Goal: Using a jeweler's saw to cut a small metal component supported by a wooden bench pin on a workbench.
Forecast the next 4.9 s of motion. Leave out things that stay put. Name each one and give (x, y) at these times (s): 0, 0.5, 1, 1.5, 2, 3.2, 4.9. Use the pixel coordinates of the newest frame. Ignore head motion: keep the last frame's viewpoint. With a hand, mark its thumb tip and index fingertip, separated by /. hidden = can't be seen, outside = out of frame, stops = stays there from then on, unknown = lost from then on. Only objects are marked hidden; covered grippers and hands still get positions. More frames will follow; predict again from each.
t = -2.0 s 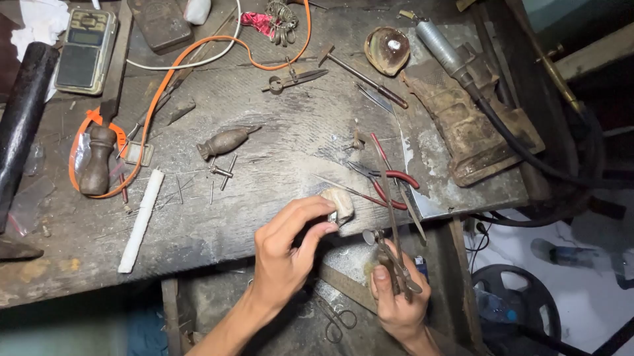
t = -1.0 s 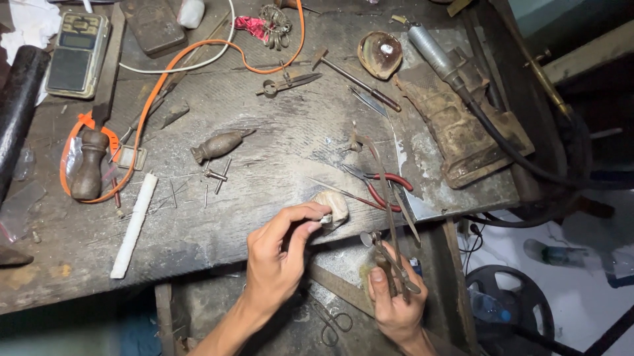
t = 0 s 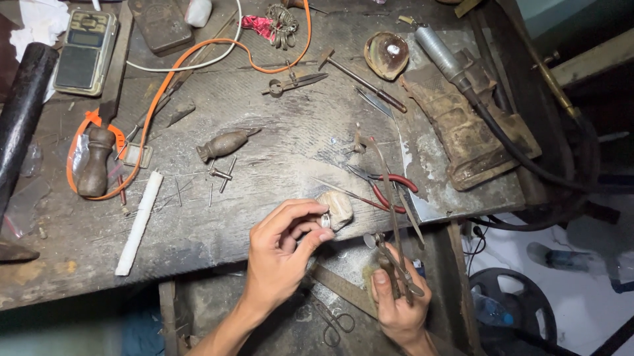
jeweler's saw: (395, 227) (398, 226) (397, 226) (394, 225) (399, 219) (311, 264) (370, 214)
small silver ring: (325, 221) (326, 221) (327, 222) (282, 209) (284, 204) (284, 204) (333, 202)
white wax candle stick: (139, 223) (139, 223) (139, 223) (139, 223) (139, 223) (277, 252) (163, 206)
left hand: (331, 231)/(327, 211) (331, 231)/(327, 211) (331, 232)/(325, 207) (288, 216)/(281, 190) (270, 220)/(276, 189) (270, 275)/(277, 258) (330, 200)/(332, 200)
right hand: (377, 274)/(379, 250) (379, 273)/(384, 248) (380, 273)/(385, 247) (377, 273)/(382, 246) (378, 271)/(388, 245) (343, 318)/(339, 267) (370, 278)/(362, 255)

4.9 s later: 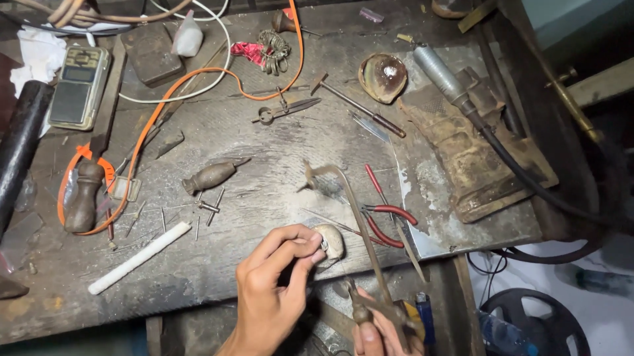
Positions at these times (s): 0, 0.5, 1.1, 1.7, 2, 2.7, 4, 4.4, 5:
jeweler's saw: (369, 249) (357, 242) (341, 247) (295, 262) (284, 269) (294, 269) (283, 278) (283, 282) (281, 277)
right hand: (368, 322)/(360, 295) (361, 306)/(348, 286) (363, 311)/(351, 289) (360, 311)/(353, 291) (361, 314)/(349, 296) (358, 323)/(346, 304) (362, 331)/(349, 311) (355, 339)/(348, 314) (357, 330)/(346, 310)

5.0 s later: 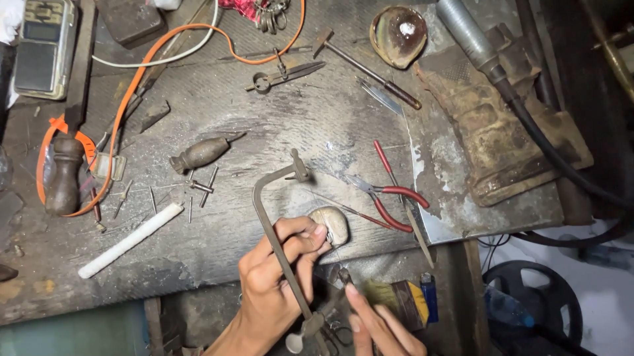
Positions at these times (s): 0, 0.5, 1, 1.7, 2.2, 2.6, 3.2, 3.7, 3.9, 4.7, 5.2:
jeweler's saw: (281, 259) (292, 281) (289, 273) (290, 272) (293, 272) (298, 284) (287, 264) (299, 284) (293, 269) (295, 281) (294, 275)
right hand: (360, 315)/(350, 294) (365, 331)/(358, 324) (361, 325)/(357, 319) (362, 327)/(354, 302) (363, 325)/(354, 303) (369, 330)/(358, 306) (360, 318)/(353, 294) (372, 336)/(362, 315) (361, 326)/(354, 300) (372, 325)/(359, 303) (371, 318)/(360, 296)

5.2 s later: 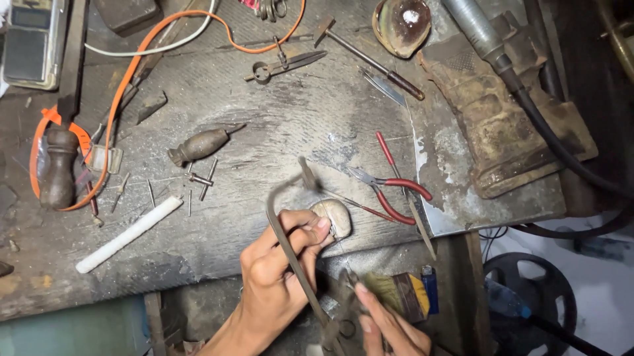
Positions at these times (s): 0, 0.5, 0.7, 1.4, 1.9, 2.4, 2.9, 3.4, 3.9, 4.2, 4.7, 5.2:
jeweler's saw: (295, 267) (301, 279) (299, 277) (304, 283) (291, 260) (302, 282) (296, 268) (300, 278) (300, 275) (301, 274) (355, 253) (399, 236)
small silver ring: (332, 230) (333, 229) (332, 229) (332, 229) (332, 228) (331, 228) (331, 229) (330, 227) (332, 229) (332, 227) (328, 229) (302, 229)
left hand: (325, 234)/(322, 235) (324, 232)/(326, 229) (324, 232)/(322, 232) (326, 232)/(323, 232) (325, 231)/(324, 232) (324, 231)/(325, 225) (322, 230)/(326, 229) (323, 232)/(325, 226) (322, 231)/(323, 233) (325, 234)/(323, 229) (322, 235)/(325, 223) (295, 236)/(305, 222)
right hand: (372, 309)/(361, 288) (374, 324)/(366, 300) (375, 319)/(364, 296) (375, 328)/(366, 310) (369, 310)/(362, 291) (376, 330)/(366, 306) (372, 324)/(362, 296) (375, 327)/(365, 302) (379, 322)/(363, 297) (382, 324)/(368, 302) unknown

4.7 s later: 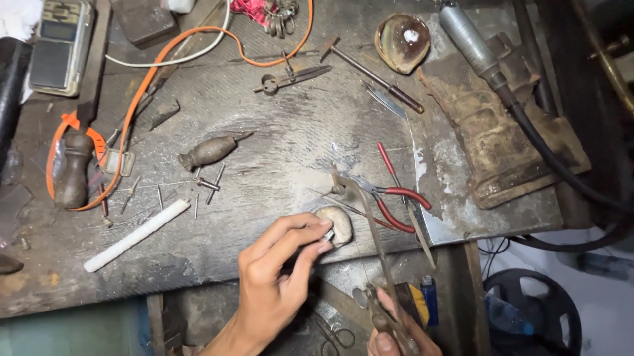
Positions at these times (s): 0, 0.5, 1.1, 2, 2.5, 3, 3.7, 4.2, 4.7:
jeweler's saw: (355, 262) (399, 246) (345, 248) (332, 251) (332, 249) (331, 249) (343, 259) (352, 268) (351, 272)
small silver ring: (329, 234) (304, 234) (304, 242) stops
left hand: (324, 240)/(327, 229) (297, 241)/(307, 227) (294, 246)/(303, 241) (296, 243)/(294, 250) (297, 242)/(293, 252) stops

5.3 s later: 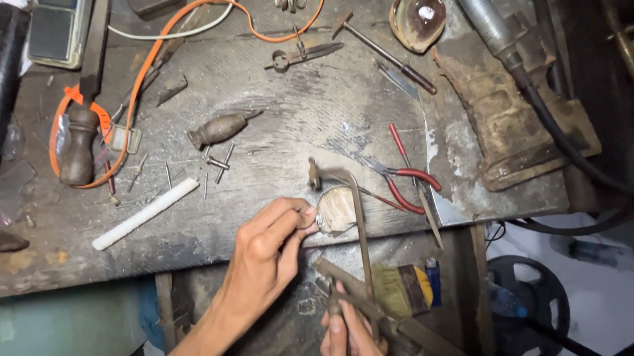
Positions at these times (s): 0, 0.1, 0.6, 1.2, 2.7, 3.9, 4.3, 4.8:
jeweler's saw: (366, 257) (362, 263) (351, 250) (349, 242) (344, 234) (346, 237) (345, 234) (344, 232)
right hand: (339, 319)/(336, 289) (343, 318)/(336, 291) (335, 313)/(336, 293) (338, 301)/(338, 277) (336, 292)/(338, 273) stops

